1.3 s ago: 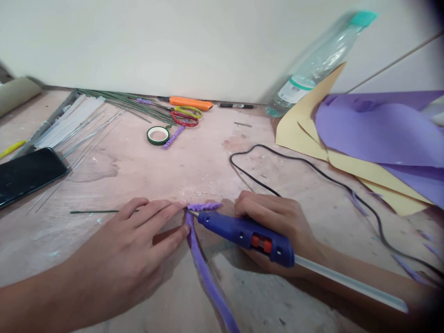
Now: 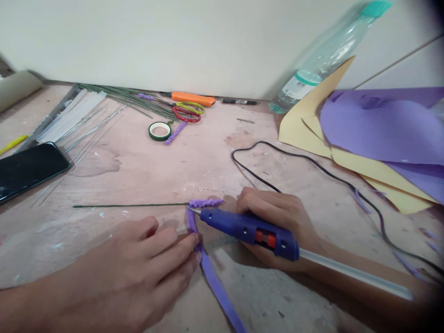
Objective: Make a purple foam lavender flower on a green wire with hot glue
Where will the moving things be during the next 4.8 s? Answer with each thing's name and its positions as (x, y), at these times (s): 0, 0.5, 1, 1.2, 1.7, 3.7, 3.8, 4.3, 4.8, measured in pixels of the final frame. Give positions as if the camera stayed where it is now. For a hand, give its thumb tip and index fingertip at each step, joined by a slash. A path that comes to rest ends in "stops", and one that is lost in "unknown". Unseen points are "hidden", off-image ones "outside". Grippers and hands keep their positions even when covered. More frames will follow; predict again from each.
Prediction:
blue hot glue gun: (254, 232) (255, 234) (256, 236) (256, 236) (257, 239) (261, 172) (260, 175) (267, 177) (267, 177)
purple foam lavender flower on green wire: (191, 206) (191, 206) (191, 206) (190, 206) (191, 206) (192, 206) (192, 206) (192, 205) (200, 199)
left hand: (181, 289)/(198, 262) (166, 273)/(198, 263) (165, 280)/(201, 270) (171, 282)/(201, 271) (169, 283)/(202, 270) (170, 282)/(202, 269) (171, 283)/(203, 270) (172, 285)/(202, 272) (168, 235)/(194, 226)
right hand: (238, 228)/(243, 224) (239, 229)/(243, 223) (239, 231)/(243, 224) (240, 232)/(245, 226) (239, 234)/(245, 227) (268, 176)/(269, 176) (271, 180)/(264, 178) (199, 204)/(198, 206) (211, 197)/(200, 217)

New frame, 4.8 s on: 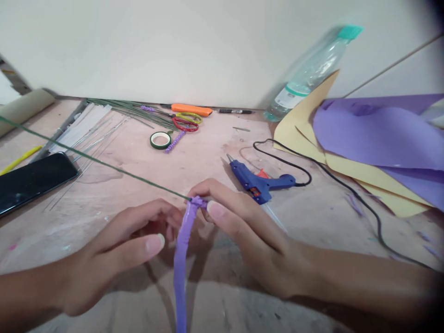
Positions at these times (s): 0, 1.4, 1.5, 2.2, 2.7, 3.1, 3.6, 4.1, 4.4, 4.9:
purple foam lavender flower on green wire: (194, 203) (184, 210) (183, 211) (180, 219) (181, 215) (181, 217) (181, 218) (180, 219) (179, 220) (180, 223)
left hand: (167, 235)/(191, 228) (172, 242)/(193, 228) (172, 240)/(191, 228) (162, 210)/(186, 259) (180, 243)/(190, 259) (182, 247)/(196, 264) (176, 246)/(189, 266) (176, 245)/(183, 267) (177, 244)/(180, 260) (170, 219)/(170, 256)
right hand: (204, 201)/(195, 219) (191, 214)/(186, 218) (191, 214)/(186, 218) (189, 216)/(188, 238) (187, 209)/(193, 236) (187, 214)/(190, 233) (189, 219)/(190, 228) (189, 221)/(190, 224) (189, 225)/(190, 230) (192, 227)/(185, 235)

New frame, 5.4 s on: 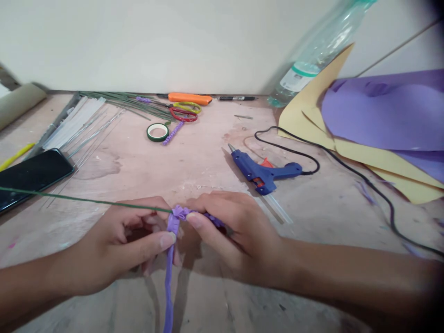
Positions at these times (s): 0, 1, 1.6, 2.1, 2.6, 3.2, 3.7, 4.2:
purple foam lavender flower on green wire: (177, 214) (178, 219) (176, 219) (176, 222) (170, 209) (194, 195) (182, 200) (185, 218)
left hand: (177, 234)/(175, 247) (173, 228)/(172, 253) (166, 214)/(160, 258) (173, 219)/(162, 257) (172, 213)/(167, 241) (177, 223)/(159, 255) (179, 231)/(177, 272) (174, 248)/(176, 291)
right hand: (186, 216)/(182, 228) (193, 220)/(193, 233) (185, 221)/(181, 231) (183, 228)/(181, 232) (192, 204)/(187, 202) (191, 167)/(213, 181) (177, 156)/(173, 193) (202, 136)/(171, 171)

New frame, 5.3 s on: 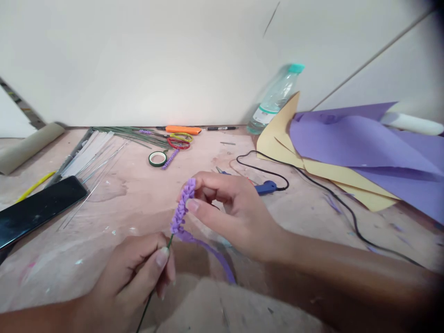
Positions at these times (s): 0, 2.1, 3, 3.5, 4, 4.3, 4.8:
blue hot glue gun: (250, 187) (250, 187) (250, 187) (250, 187) (243, 190) (241, 182) (236, 199)
purple foam lavender flower on green wire: (177, 228) (216, 222) (214, 222) (193, 198) (176, 195) (184, 199) (184, 221)
right hand: (186, 199)/(191, 213) (214, 193)/(226, 204) (213, 195)/(222, 203) (205, 184)/(205, 175) (261, 192)/(245, 189) (244, 190)/(237, 180) (228, 206)/(225, 206)

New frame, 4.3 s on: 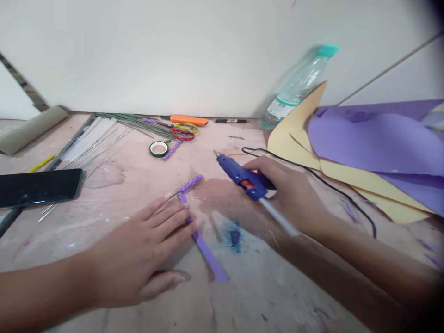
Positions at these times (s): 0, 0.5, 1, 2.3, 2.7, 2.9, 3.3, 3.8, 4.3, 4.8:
blue hot glue gun: (246, 179) (237, 195) (235, 215) (226, 217) (225, 216) (226, 217) (226, 218) (229, 218) (230, 219) (232, 220)
purple foam lavender flower on green wire: (182, 191) (180, 214) stops
left hand: (185, 279)/(200, 228) (171, 267)/(184, 242) (160, 258)/(183, 249) (160, 268)/(178, 258) (162, 269)/(177, 259) (162, 270)/(177, 258) (160, 268)/(183, 253) (157, 272)/(190, 250) (151, 279)/(174, 264) (153, 273)/(182, 259)
right hand: (249, 187)/(242, 176) (229, 203)/(225, 202) (221, 221)/(219, 215) (218, 221)/(218, 217) (218, 219)/(218, 217) (218, 219)/(219, 218) (219, 221)/(218, 217) (219, 221)/(222, 220) (220, 223)/(227, 221) (223, 223)/(229, 223)

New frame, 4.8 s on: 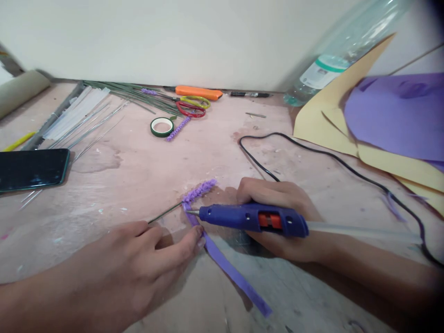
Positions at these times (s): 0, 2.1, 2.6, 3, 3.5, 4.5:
blue hot glue gun: (258, 218) (299, 166) (309, 197) (269, 171) (262, 178) (262, 178)
left hand: (156, 273)/(189, 256) (165, 265)/(197, 243) (164, 267)/(198, 242) (162, 268)/(197, 246) (157, 269)/(194, 249) (160, 277)/(192, 253)
right hand: (242, 219)/(250, 219) (295, 166)/(294, 155) (291, 195)/(282, 187) (276, 176)/(262, 167) (233, 223)/(206, 203) (237, 232)/(206, 229)

